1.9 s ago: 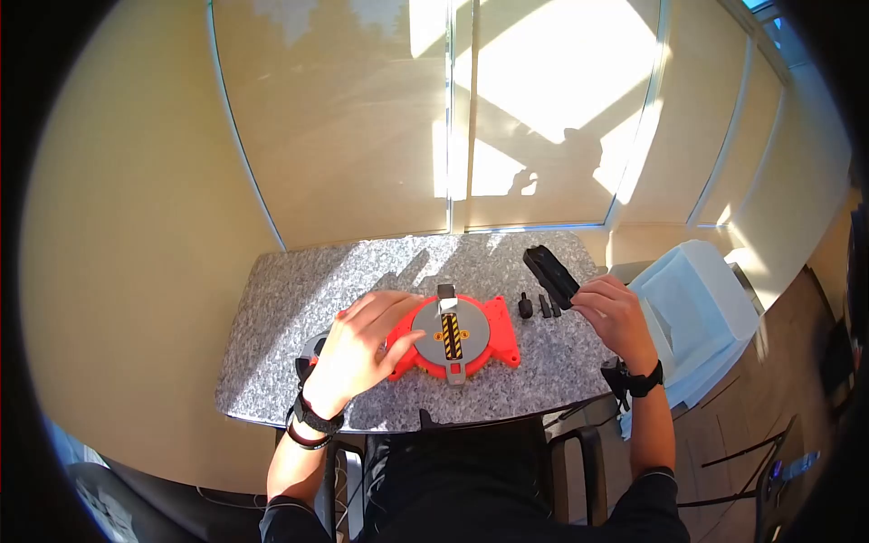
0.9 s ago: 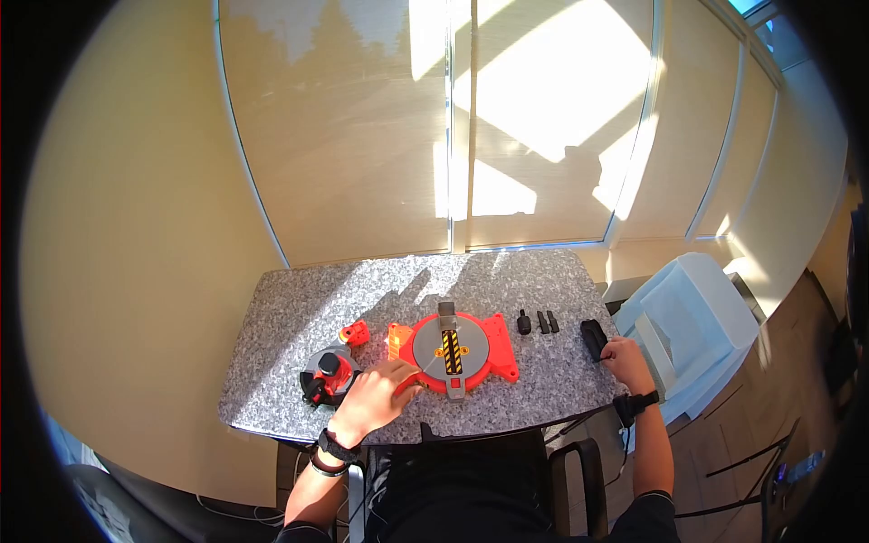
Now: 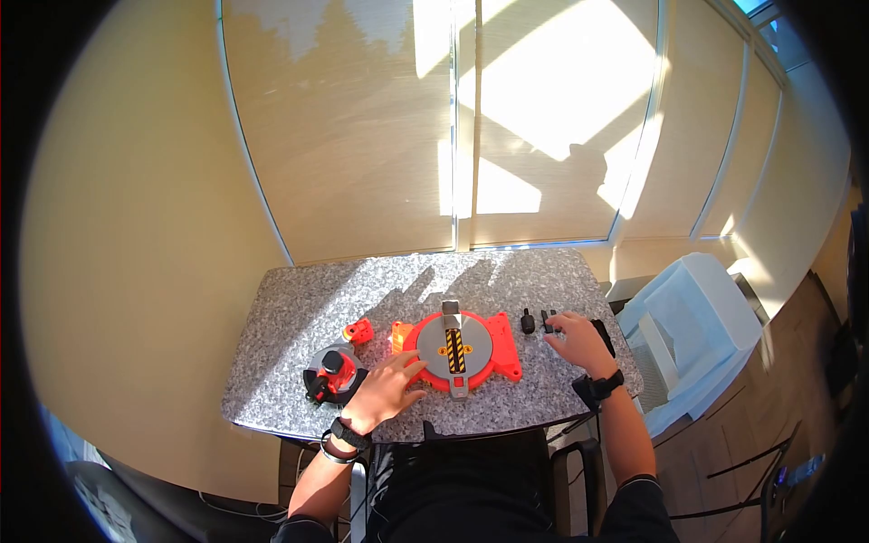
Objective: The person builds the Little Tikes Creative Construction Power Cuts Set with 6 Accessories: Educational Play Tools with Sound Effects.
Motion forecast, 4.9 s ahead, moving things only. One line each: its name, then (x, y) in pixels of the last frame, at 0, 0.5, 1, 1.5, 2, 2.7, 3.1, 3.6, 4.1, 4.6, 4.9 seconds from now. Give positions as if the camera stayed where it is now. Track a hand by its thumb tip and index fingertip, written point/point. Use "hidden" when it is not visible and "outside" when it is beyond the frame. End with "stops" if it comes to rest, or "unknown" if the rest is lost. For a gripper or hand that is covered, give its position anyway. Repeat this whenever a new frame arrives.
black threaded knob: (527, 322) (526, 324) (530, 332) (514, 353) (501, 370) (493, 392) stops
left hand: (423, 388)/(424, 358) (421, 378)/(420, 328) (421, 378)/(411, 333) (431, 383)/(408, 340) (415, 387)/(407, 350) (419, 387)/(410, 351) (419, 385)/(413, 356) (415, 391)/(418, 366) stops
right hand: (548, 337)/(551, 322) (519, 331)/(522, 317) (530, 338)/(530, 323) (514, 360)/(510, 344) (502, 378)/(496, 358) (497, 402)/(495, 383) (495, 404)/(492, 385) (488, 405)/(490, 382) stops

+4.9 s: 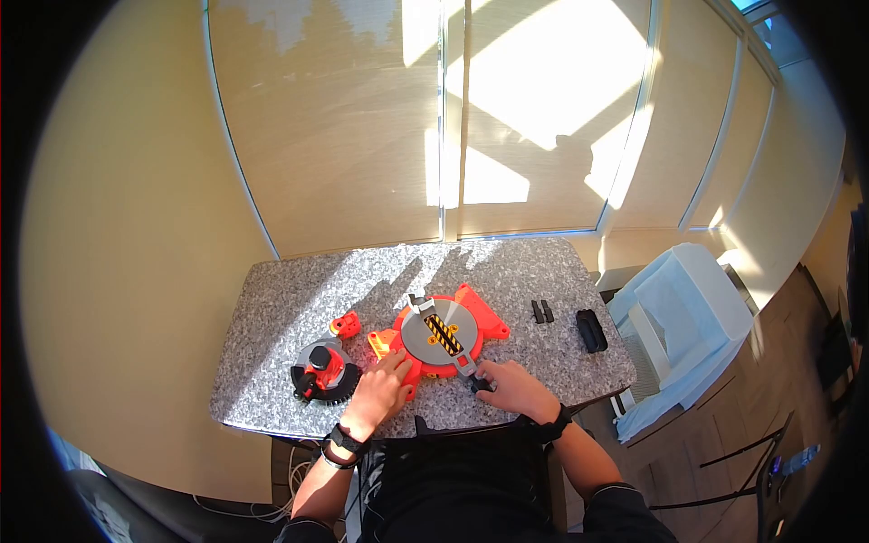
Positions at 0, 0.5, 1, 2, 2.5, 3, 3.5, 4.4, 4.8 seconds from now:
left hand: (408, 385)/(409, 359) (426, 387)/(436, 354) (436, 373)/(464, 355) (442, 371)/(462, 357) (441, 371)/(461, 356) (441, 370)/(460, 355) (428, 372)/(449, 349) (417, 364)/(444, 342) (430, 368)/(445, 342)

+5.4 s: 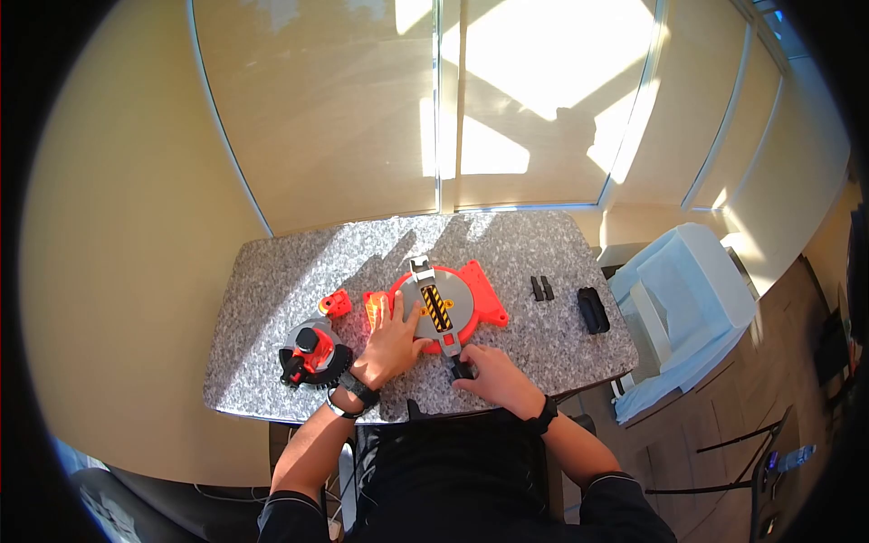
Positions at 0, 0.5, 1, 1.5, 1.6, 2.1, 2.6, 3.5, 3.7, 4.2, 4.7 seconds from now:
right hand: (454, 381)/(465, 359) (455, 381)/(466, 359) (455, 381)/(466, 359) (456, 381)/(463, 351) (455, 380)/(461, 340) (457, 380)/(459, 335) (451, 381)/(462, 346) (454, 377)/(468, 354) stops

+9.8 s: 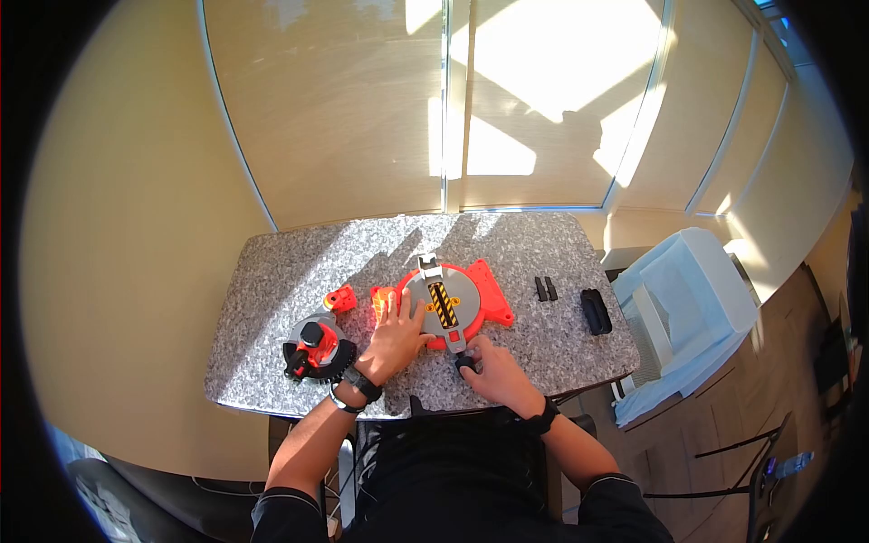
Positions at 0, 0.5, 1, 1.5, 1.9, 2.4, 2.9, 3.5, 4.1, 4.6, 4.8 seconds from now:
black threaded knob: (464, 362) (465, 363) (465, 362) (465, 362) (465, 362) (465, 363) (464, 363) (464, 363) (464, 364) (483, 356) (490, 352)
right hand: (459, 371)/(472, 346) (459, 371)/(472, 346) (459, 371)/(472, 348) (457, 369)/(470, 346) (457, 368)/(471, 343) (457, 367)/(470, 340) (457, 369)/(469, 342) (455, 370)/(468, 342) (455, 371)/(469, 346) (481, 360)/(485, 342) (485, 359)/(492, 339)

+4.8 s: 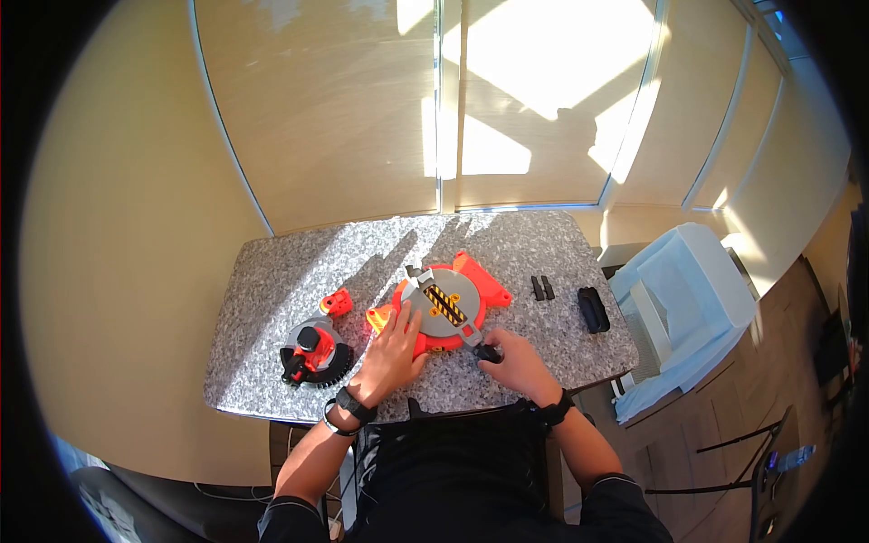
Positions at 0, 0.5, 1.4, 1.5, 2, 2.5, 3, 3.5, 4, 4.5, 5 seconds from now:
left hand: (423, 353)/(415, 307) (422, 361)/(411, 332) (420, 361)/(419, 339) stops

